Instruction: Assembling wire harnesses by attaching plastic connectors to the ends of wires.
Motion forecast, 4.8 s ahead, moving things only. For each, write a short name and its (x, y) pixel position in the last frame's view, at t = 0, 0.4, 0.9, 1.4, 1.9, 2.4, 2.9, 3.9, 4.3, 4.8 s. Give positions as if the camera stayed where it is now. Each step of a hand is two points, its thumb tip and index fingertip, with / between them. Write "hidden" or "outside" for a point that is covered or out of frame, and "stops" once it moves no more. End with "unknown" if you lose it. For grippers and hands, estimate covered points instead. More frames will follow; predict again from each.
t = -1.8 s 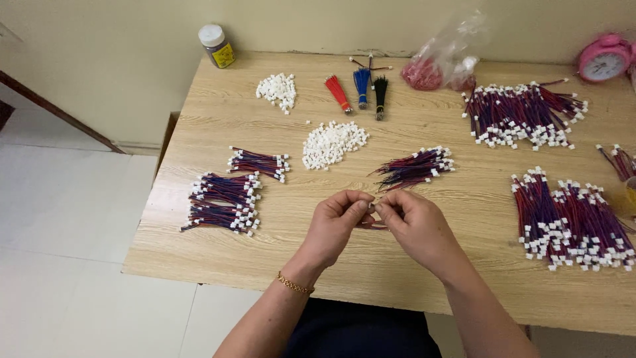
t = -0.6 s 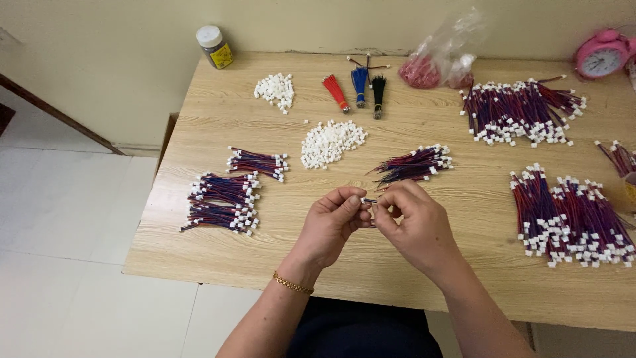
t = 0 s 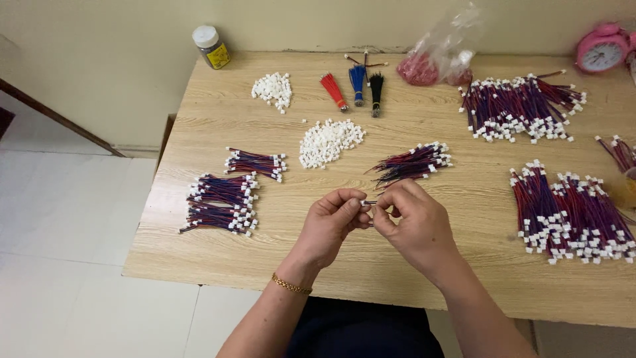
red and blue wire harness: (372, 203) (371, 202) (366, 206) (360, 209) (361, 211) (365, 217) stops
red and blue wire harness: hidden hidden hidden hidden (404, 180) (411, 175) (396, 184) (377, 188) (372, 190) (385, 193)
white plastic connector: (363, 203) (362, 202) (360, 207) (356, 209) (334, 212) (334, 210) hidden hidden hidden hidden
left hand: (357, 200)/(364, 196) (357, 200)/(364, 196) (353, 205)/(359, 200) (351, 210)/(355, 205) (332, 211)/(333, 204) (349, 205)/(346, 186) (389, 196)/(389, 167) (350, 194)/(353, 191) (369, 200)/(372, 201) (353, 205)/(356, 207)
right hand: (378, 205)/(382, 212) (378, 205)/(381, 212) (369, 207)/(374, 210) (361, 210)/(368, 212) (417, 183)/(426, 175) (428, 183)/(429, 179) (411, 190)/(407, 179) (407, 204)/(407, 197) (377, 192)/(373, 189) (423, 173)/(425, 173)

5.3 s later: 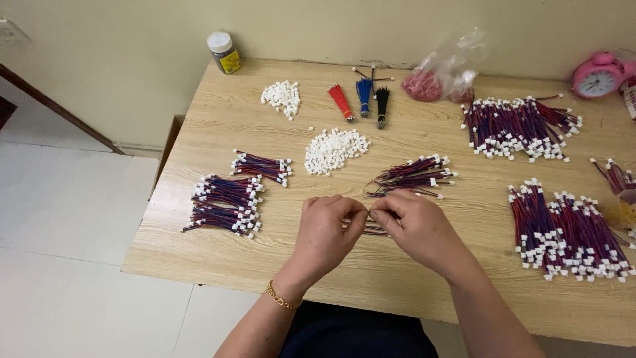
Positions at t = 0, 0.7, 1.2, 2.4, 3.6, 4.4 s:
red and blue wire harness: (369, 211) (368, 205) (366, 205) (354, 207) (367, 200) (359, 213)
left hand: (365, 215)/(365, 211) (362, 205)/(363, 206) (356, 204)/(358, 208) (342, 204)/(346, 207) (331, 180)/(328, 177) (345, 209)/(350, 201)
right hand: (375, 213)/(371, 212) (375, 209)/(374, 210) (374, 210)/(373, 212) (363, 208)/(358, 203) (372, 204)/(373, 204) (364, 217)/(364, 221)

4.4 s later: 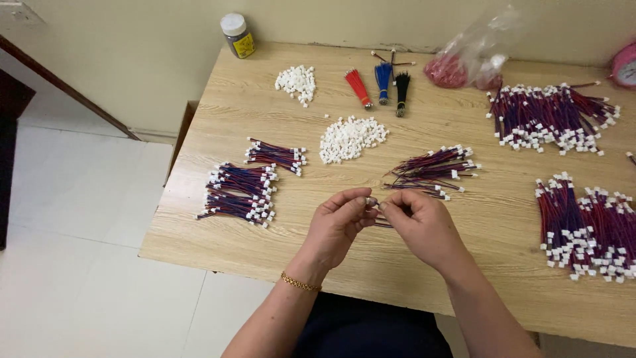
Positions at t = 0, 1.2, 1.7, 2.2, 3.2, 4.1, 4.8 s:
right hand: (383, 209)/(384, 214) (386, 211)/(387, 217) (386, 213)/(389, 217) (389, 215)/(392, 218) (378, 208)/(375, 202) (381, 203)/(383, 209) (388, 206)/(389, 211)

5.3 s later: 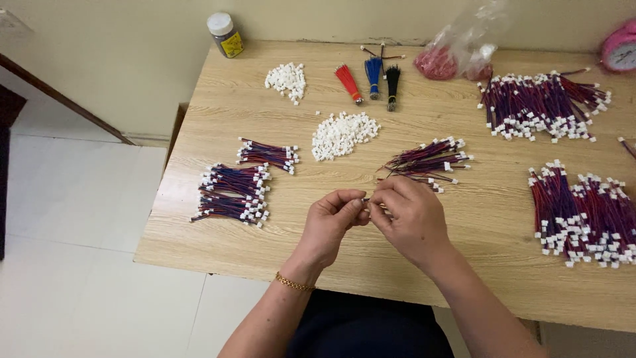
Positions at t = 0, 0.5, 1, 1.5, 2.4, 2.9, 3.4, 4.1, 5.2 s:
red and blue wire harness: hidden (408, 184) (408, 184) (418, 181) (399, 203) (387, 204) (396, 204) (379, 203) (372, 194)
white plastic connector: (363, 200) (356, 202) (350, 204) (344, 206) stops
left hand: (358, 201)/(363, 195) (353, 208)/(358, 201) (352, 207)/(356, 203) (350, 207)/(353, 193) (394, 207)/(401, 200) (375, 207)/(384, 196) (375, 211)/(379, 211) (373, 205)/(373, 207) (365, 197)/(365, 197)
right hand: (373, 201)/(378, 206) (366, 211)/(369, 208) (420, 195)/(428, 189) (445, 194)/(450, 191) (411, 205)/(404, 197) (407, 207)/(402, 199) (415, 205)/(409, 197) (385, 203)/(386, 199) (383, 199)/(378, 195)

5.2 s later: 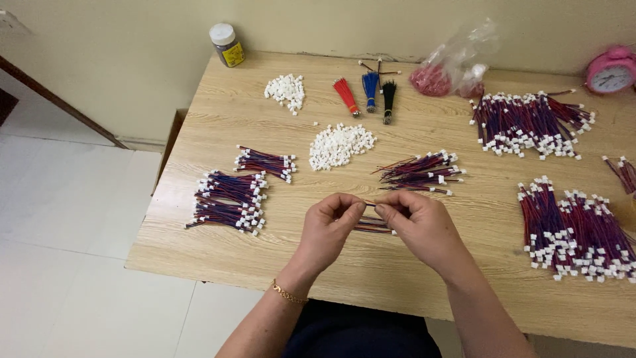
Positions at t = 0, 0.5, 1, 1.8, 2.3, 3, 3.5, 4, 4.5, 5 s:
red and blue wire harness: (370, 204) (371, 206) (372, 205) (365, 210) (364, 197) (377, 188) (379, 197) (375, 207) stops
left hand: (362, 207)/(362, 206) (363, 206)/(365, 205) (361, 208)/(364, 206) (357, 207)/(358, 208) (350, 192)/(343, 185) (337, 175)/(330, 174) (342, 185)/(341, 178) (358, 205)/(364, 196) stops
right hand: (380, 210)/(375, 205) (379, 211)/(375, 206) (381, 210)/(378, 207) (372, 213)/(369, 211) (368, 202)/(366, 201) (383, 196)/(379, 196) (384, 204)/(381, 204) (381, 213)/(383, 218) (380, 215)/(382, 222) (384, 214)/(387, 219)

